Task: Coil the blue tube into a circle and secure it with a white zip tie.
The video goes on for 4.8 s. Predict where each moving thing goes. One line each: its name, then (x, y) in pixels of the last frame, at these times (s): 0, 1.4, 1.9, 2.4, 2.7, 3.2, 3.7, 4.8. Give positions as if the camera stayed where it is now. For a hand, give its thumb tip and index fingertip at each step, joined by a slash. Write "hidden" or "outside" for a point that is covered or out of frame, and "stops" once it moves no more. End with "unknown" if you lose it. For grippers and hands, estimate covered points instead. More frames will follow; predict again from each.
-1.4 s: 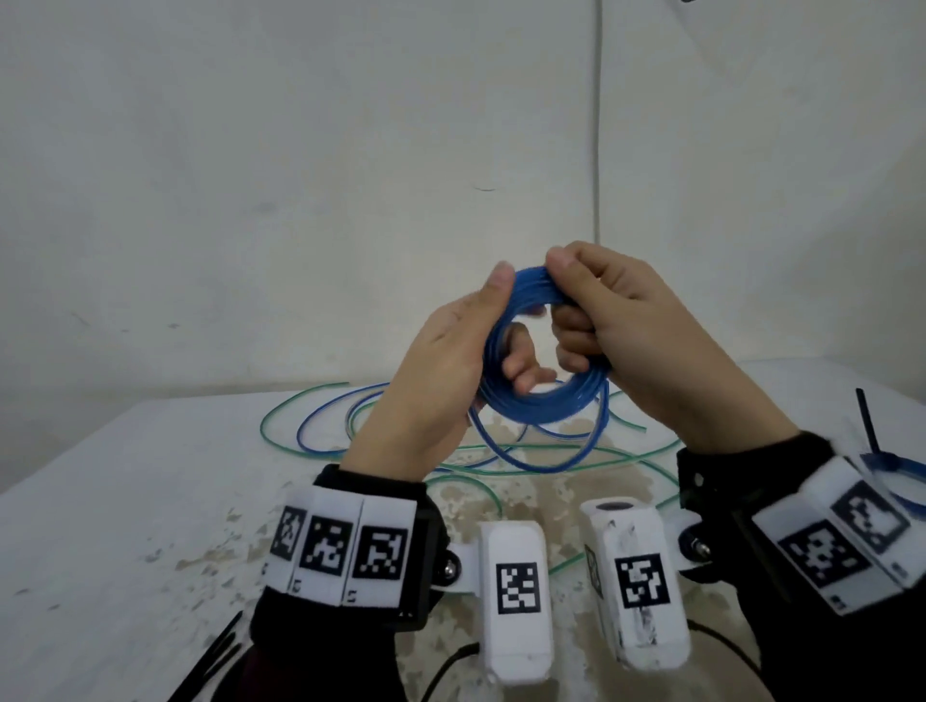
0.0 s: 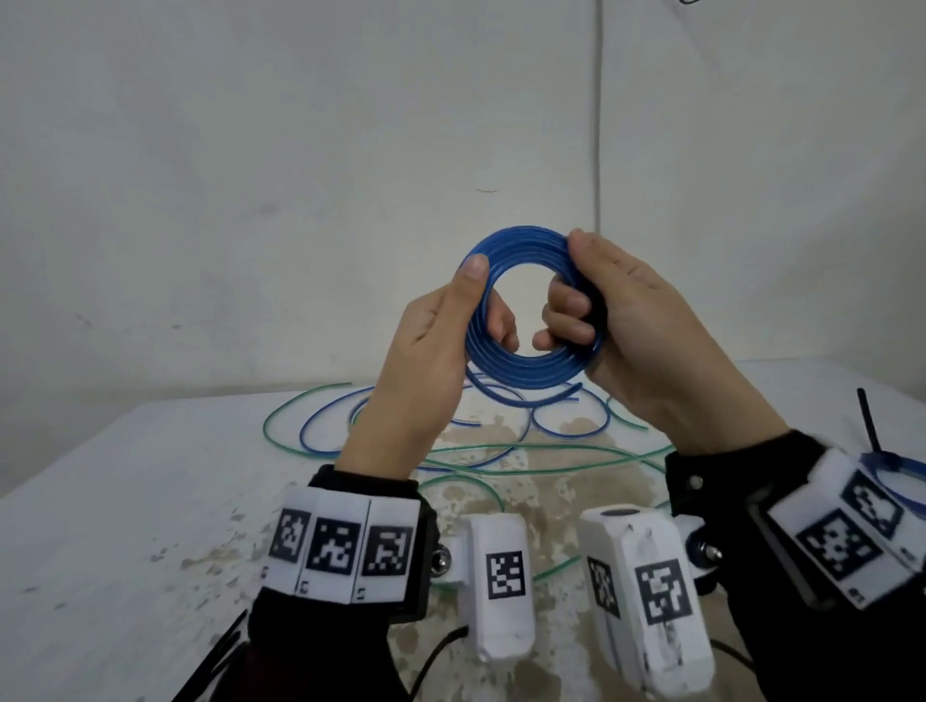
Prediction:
blue tube: (531, 308) (537, 364) (531, 341) (538, 335) (517, 346) (505, 362) (460, 417) (253, 649)
left hand: (477, 255)/(492, 341) (507, 277)/(509, 373) (485, 273)/(489, 340) (486, 270)/(510, 337) (470, 273)/(473, 349) (456, 282)/(481, 319) (401, 316)/(416, 355) outside
right hand: (566, 236)/(553, 265) (541, 266)/(529, 333) (550, 269)/(516, 311) (555, 256)/(522, 293) (543, 274)/(510, 311) (514, 287)/(484, 298) (464, 325)/(447, 349) (238, 534)/(216, 568)

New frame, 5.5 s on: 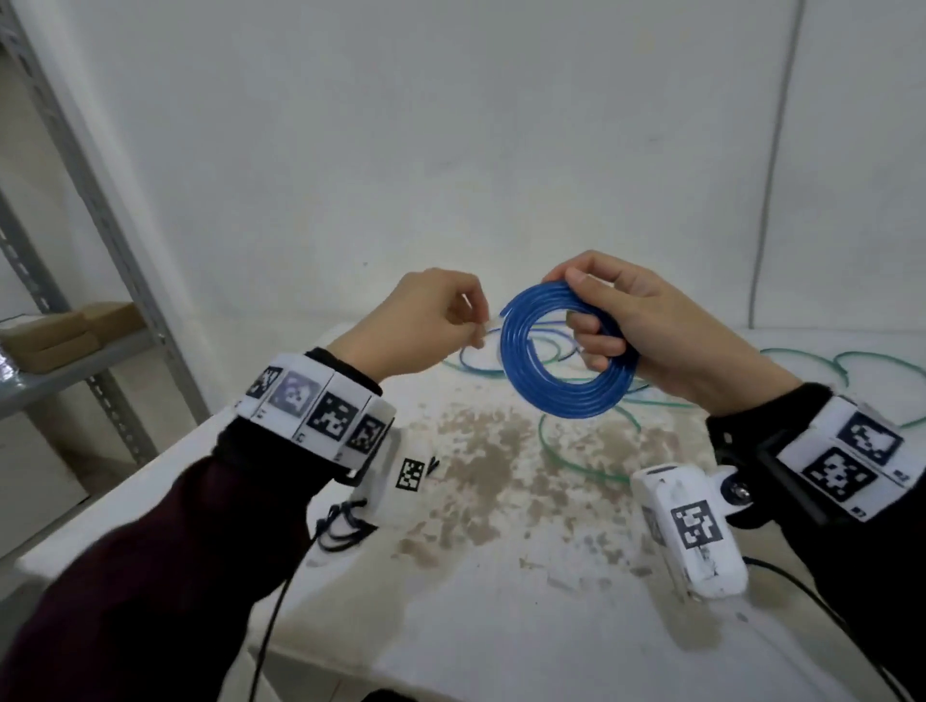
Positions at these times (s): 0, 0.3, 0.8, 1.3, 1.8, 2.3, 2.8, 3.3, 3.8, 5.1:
blue tube: (567, 350) (670, 318) (698, 334) (691, 328) (683, 320) (653, 318) (644, 308) (653, 309) (641, 323) (695, 336)
white zip tie: (485, 316) (599, 252) (625, 257) (650, 281) (688, 319) (660, 301) (660, 251) (676, 245) (677, 278) (719, 273)
left hand: (476, 327)/(486, 330) (601, 280)/(586, 240) (637, 260)/(659, 248) (642, 257)/(665, 258) (669, 253)/(670, 269) (639, 250)/(639, 273) (637, 234)/(648, 247) (655, 235)/(666, 243) (664, 256)/(669, 268) (699, 260)/(709, 286)
right hand: (564, 274)/(546, 290) (667, 243)/(646, 259) (683, 268)/(668, 287) (676, 257)/(660, 277) (680, 247)/(682, 260) (671, 278)/(667, 246) (667, 246)/(680, 289) (684, 241)/(690, 288) (680, 243)/(680, 263) (712, 234)/(716, 255)

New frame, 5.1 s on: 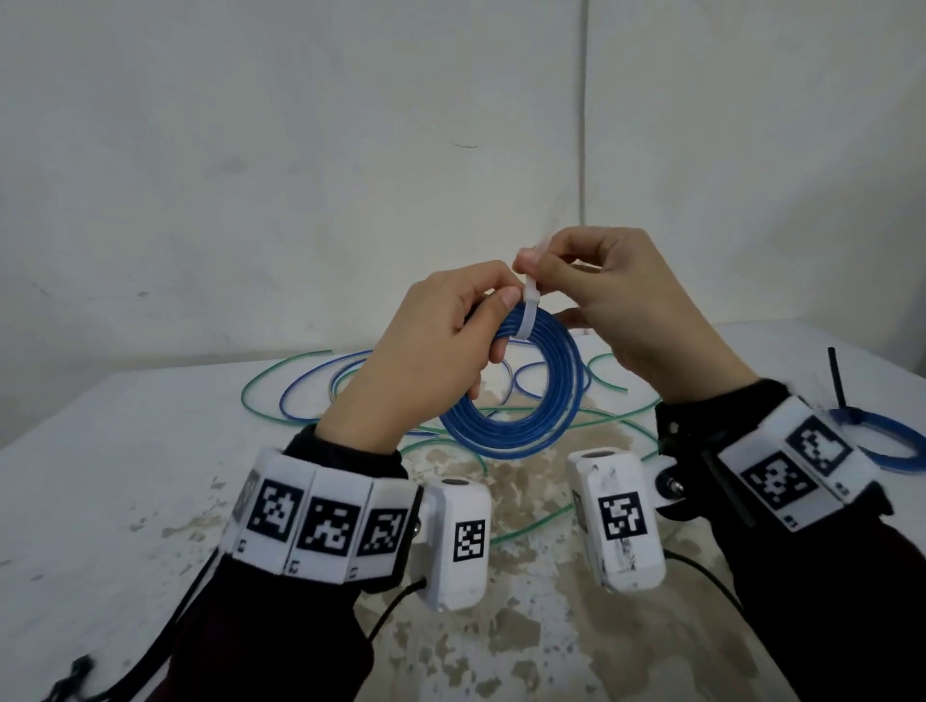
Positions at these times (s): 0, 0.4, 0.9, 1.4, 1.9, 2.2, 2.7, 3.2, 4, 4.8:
blue tube: (512, 381) (482, 361) (499, 281) (469, 351) (471, 372) (476, 380) (479, 370) (448, 334) (522, 347) (503, 345)
white zip tie: (530, 301) (478, 294) (524, 225) (481, 284) (493, 301) (490, 307) (488, 310) (442, 264) (513, 289) (502, 275)
left hand: (505, 286)/(521, 317) (457, 271)/(490, 289) (459, 316)/(474, 286) (462, 269)/(481, 276) (469, 280)/(496, 305) (474, 286)/(476, 315) (497, 278)/(504, 307) (415, 228)/(439, 264) (422, 248)/(409, 303) (457, 264)/(500, 263)
right hand: (516, 254)/(523, 279) (499, 323)/(480, 322) (534, 255)/(516, 247) (488, 295)/(477, 297) (493, 270)/(499, 293) (485, 271)/(488, 288) (494, 259)/(488, 282) (500, 287)/(475, 290) (490, 257)/(497, 292) (498, 246)/(502, 271)

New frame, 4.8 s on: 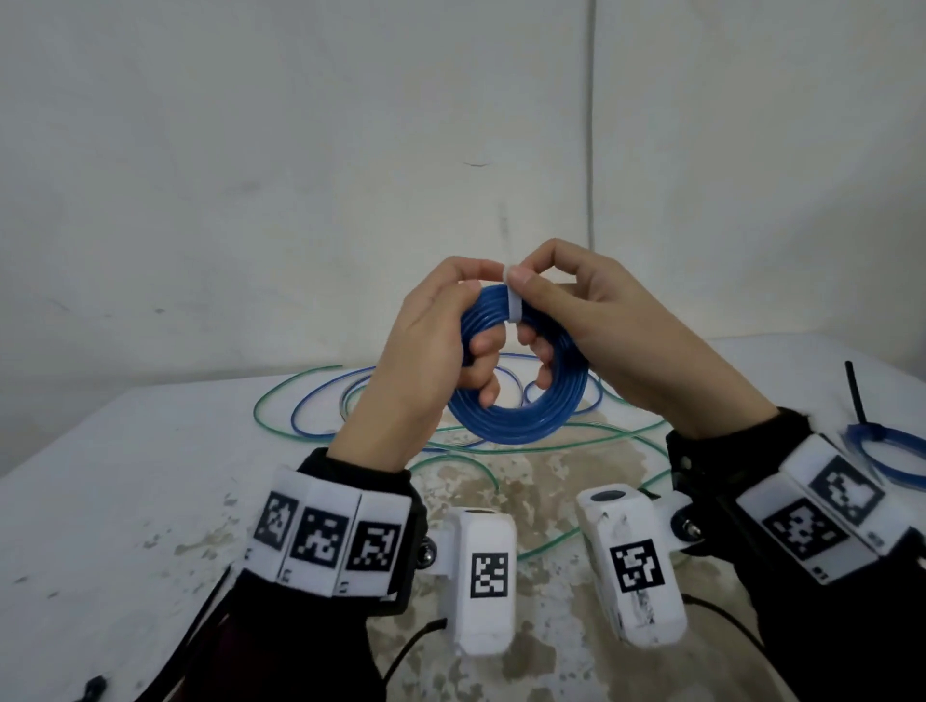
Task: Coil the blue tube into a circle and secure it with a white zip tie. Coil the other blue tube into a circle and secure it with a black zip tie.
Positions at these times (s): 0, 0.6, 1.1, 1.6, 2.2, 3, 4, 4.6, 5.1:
blue tube: (517, 365) (529, 384) (556, 412) (706, 402) outside (916, 444) stops
white zip tie: (514, 294) (547, 307) (584, 340) (757, 332) outside hidden (914, 422) stops
blue tube: (463, 394) (463, 394) (463, 394) (463, 394) (463, 394) (463, 394) (557, 351) (509, 309) (500, 292)
left hand: (469, 284)/(512, 283) (506, 297)/(549, 312) (533, 326)/(561, 356) (613, 335)/(653, 334) (655, 407)/(684, 415) (642, 416)/(667, 426) (510, 324)/(504, 316) (471, 257)/(492, 303) (475, 260)/(472, 291)
right hand: (510, 266)/(513, 290) (534, 267)/(547, 281) (544, 303)/(555, 318) (720, 361)/(684, 363) outside (806, 385)/(804, 391) (524, 362)/(521, 362) (563, 246)/(557, 268) (543, 259)/(535, 278)

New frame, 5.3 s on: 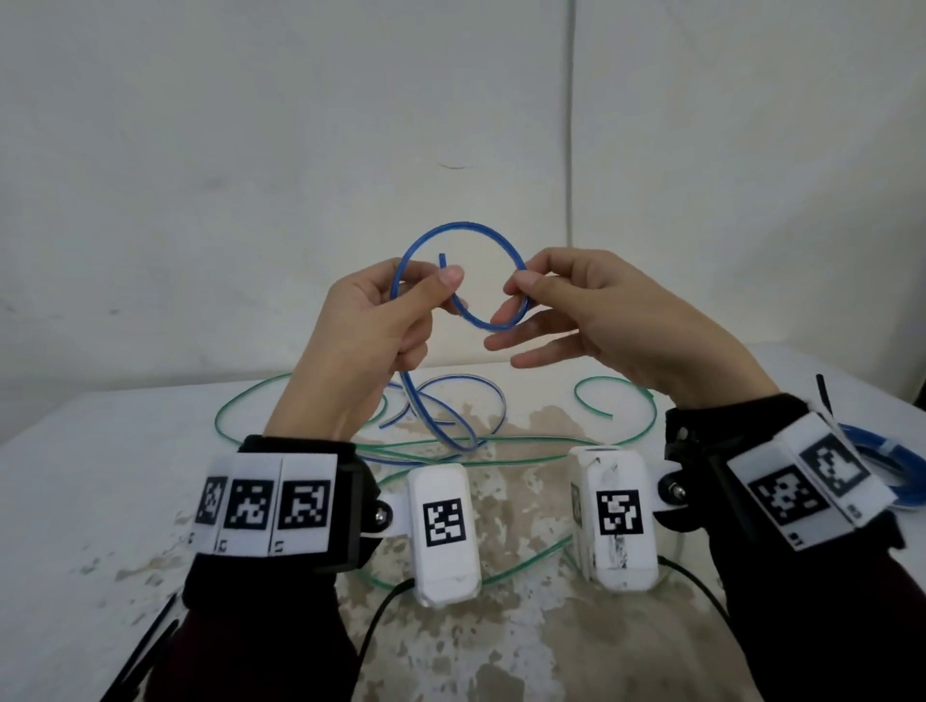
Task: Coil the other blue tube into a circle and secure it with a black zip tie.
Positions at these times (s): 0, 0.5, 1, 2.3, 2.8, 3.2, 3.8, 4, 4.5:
blue tube: (446, 318) (495, 367) (482, 368) (460, 378) (467, 360) (465, 368) (466, 324) (477, 350) (485, 350)
left hand: (457, 273)/(447, 292) (521, 335)/(495, 360) (504, 307)/(492, 359) (467, 313)/(482, 328) (479, 284)/(479, 316) (489, 298)/(483, 344) (443, 243)/(456, 314) (465, 262)/(459, 327) (481, 262)/(479, 339)
right hand: (516, 273)/(507, 298) (499, 315)/(499, 327) (523, 309)/(494, 306) (491, 337)/(470, 328) (494, 311)/(507, 333) (495, 292)/(486, 324) (501, 254)/(492, 283) (494, 269)/(484, 312) (500, 267)/(505, 310)

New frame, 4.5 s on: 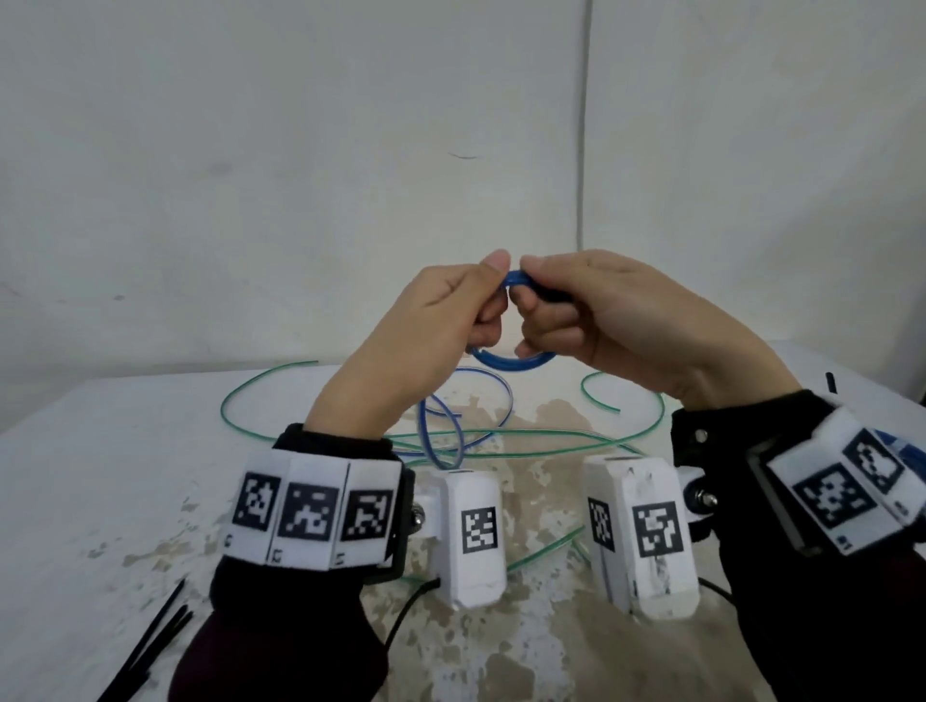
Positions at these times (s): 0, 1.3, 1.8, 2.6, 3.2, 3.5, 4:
blue tube: (499, 340) (505, 306) (511, 303) (501, 313) (491, 335) (498, 321) (505, 304)
left hand: (499, 250)/(496, 329) (486, 225)/(493, 302) (485, 239)/(512, 301) (480, 237)/(489, 297) (485, 250)/(501, 316) (483, 245)/(482, 308) (480, 231)/(493, 300)
right hand: (518, 256)/(524, 299) (544, 220)/(537, 266) (546, 215)/(553, 266) (534, 234)/(530, 283) (524, 271)/(500, 313) (518, 253)/(506, 297) (533, 224)/(536, 278)

